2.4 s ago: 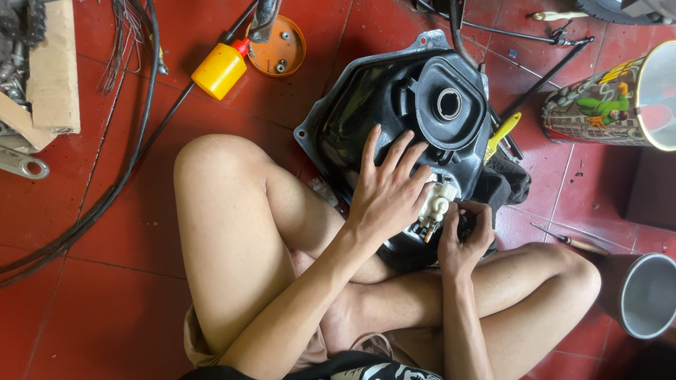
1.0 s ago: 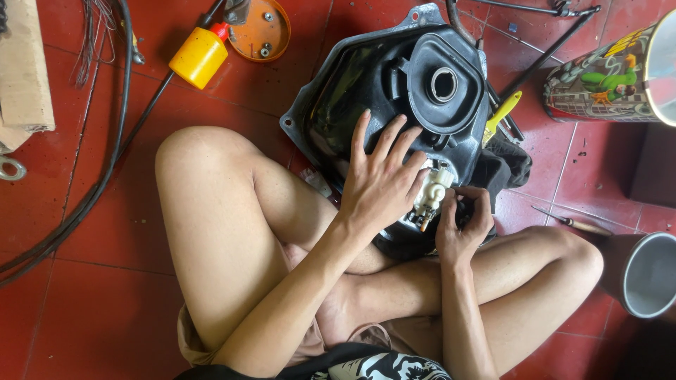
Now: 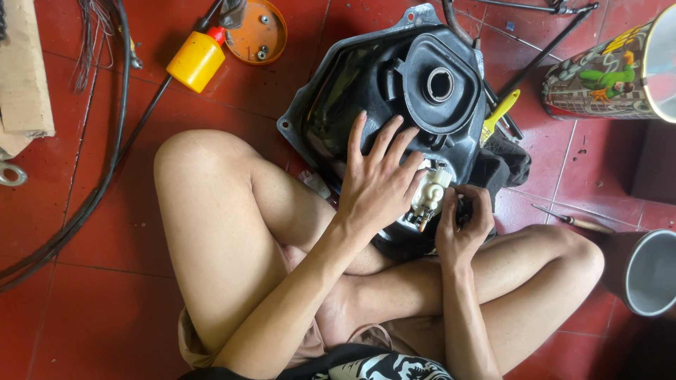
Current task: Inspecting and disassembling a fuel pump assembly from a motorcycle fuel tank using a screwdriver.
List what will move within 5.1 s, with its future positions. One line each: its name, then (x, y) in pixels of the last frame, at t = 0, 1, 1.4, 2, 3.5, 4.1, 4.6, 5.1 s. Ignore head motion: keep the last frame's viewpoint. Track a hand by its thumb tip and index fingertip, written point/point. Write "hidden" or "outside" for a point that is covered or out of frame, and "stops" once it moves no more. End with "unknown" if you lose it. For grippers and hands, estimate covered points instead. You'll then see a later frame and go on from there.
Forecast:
left hand: (426, 170)/(418, 162) (434, 171)/(419, 161) stops

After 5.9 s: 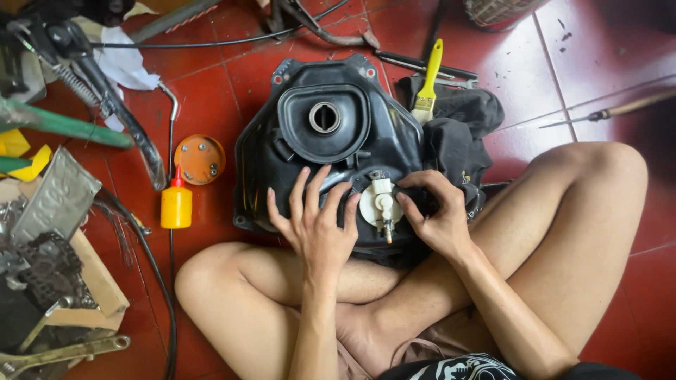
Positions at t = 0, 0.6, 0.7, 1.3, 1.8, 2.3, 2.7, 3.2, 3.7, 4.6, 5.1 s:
small dark-handled screwdriver: (420, 196) (417, 194) (416, 192) (429, 196) (470, 178) (423, 201) (425, 202) (422, 203) (416, 197) (424, 199) (424, 199)
right hand: (399, 194)/(400, 183) (395, 193)/(398, 181) (395, 193)/(398, 180) (421, 212)/(413, 182) (447, 164)/(434, 144) (428, 209)/(425, 199) (424, 202)/(422, 197) (417, 204)/(416, 198) (411, 200)/(409, 200) (417, 204)/(414, 198) (416, 203)/(410, 197)

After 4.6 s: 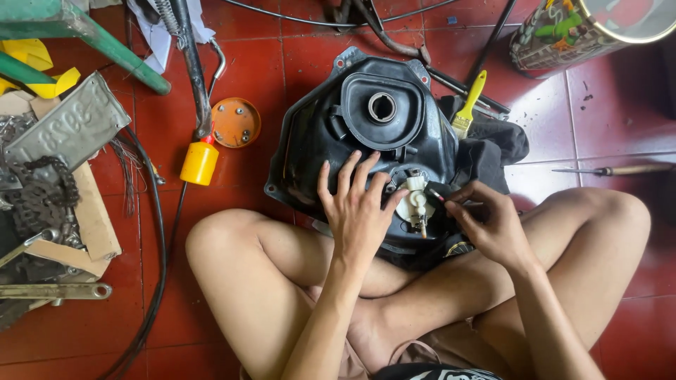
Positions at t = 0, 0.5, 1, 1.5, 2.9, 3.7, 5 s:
right hand: (448, 208)/(445, 203) (448, 207)/(443, 201) (437, 209)/(434, 202) (440, 208)/(438, 203) (440, 210)/(438, 205) (442, 212)/(441, 206) (437, 203)/(434, 196)

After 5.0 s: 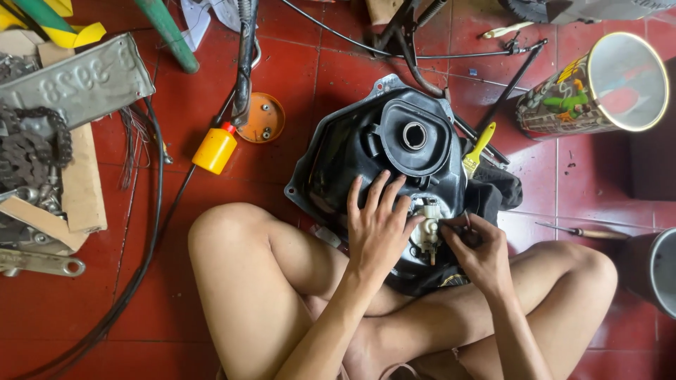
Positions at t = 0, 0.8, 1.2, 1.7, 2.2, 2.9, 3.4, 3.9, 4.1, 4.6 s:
small dark-handled screwdriver: (465, 228) (449, 232) (466, 224) (449, 233) (451, 231) (438, 224) (450, 222) (435, 220) (431, 221) (430, 221)
left hand: (424, 216)/(408, 206) (422, 219)/(409, 204) (423, 216)/(410, 202) (418, 218)/(410, 202) (416, 220)/(410, 203) (408, 217)/(410, 202) (415, 220)/(409, 200) (410, 222)/(409, 201) stops
right hand: (443, 232)/(441, 225) (435, 234)/(444, 228) (455, 221)/(462, 220) (436, 235)/(443, 230) (442, 232)/(435, 228) (434, 238)/(432, 223) (439, 228)/(433, 223) (428, 232)/(418, 221) stops

